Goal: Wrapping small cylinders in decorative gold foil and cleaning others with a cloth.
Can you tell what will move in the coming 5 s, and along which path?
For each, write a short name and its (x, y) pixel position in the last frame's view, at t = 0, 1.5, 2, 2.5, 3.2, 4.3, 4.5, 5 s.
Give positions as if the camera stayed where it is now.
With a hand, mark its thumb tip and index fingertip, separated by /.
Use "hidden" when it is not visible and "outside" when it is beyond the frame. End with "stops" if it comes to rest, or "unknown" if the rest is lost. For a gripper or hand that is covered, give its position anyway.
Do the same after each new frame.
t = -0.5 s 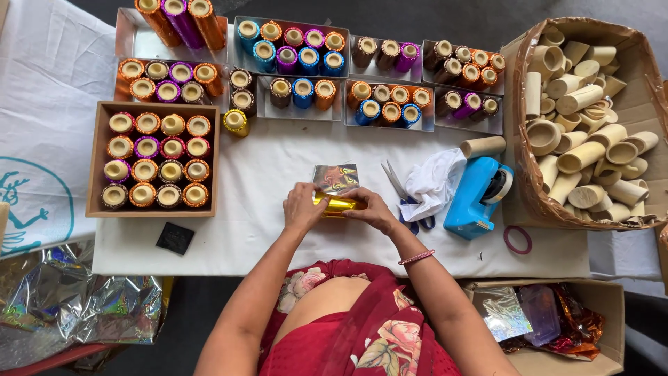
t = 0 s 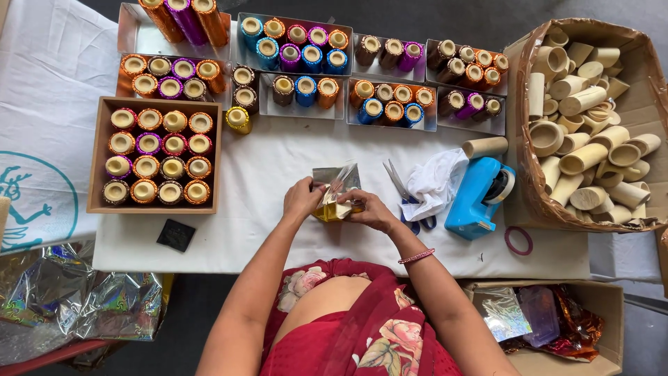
gold foil sheet with small cylinder: (336, 205) (338, 195) (334, 195) (330, 196) (335, 194) (332, 189) (337, 188) (340, 195)
left hand: (324, 186)/(316, 189) (331, 190)/(325, 187) (331, 188)/(326, 189) (329, 189)/(326, 190) (335, 213)/(333, 195) (335, 202)/(330, 170) (335, 206)/(334, 181) (332, 206)/(338, 184)
right hand: (345, 218)/(340, 203) (348, 191)/(351, 188) (343, 203)/(341, 189) (340, 204)/(333, 191) (338, 205)/(335, 181) (343, 200)/(339, 183) (342, 199)/(339, 179) (335, 205)/(342, 184)

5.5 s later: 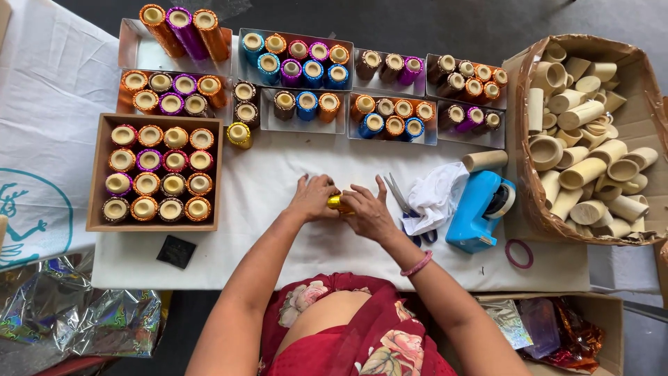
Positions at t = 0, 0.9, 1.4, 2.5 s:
gold foil sheet with small cylinder: (337, 202) (340, 181) (337, 183) (337, 194)
left hand: (338, 215)/(337, 194) (333, 184)/(337, 176) (331, 190)/(333, 177) (332, 200)/(334, 191)
right hand: (345, 216)/(343, 199) (341, 200)/(342, 183) (349, 188)/(342, 170) (348, 203)/(343, 191)

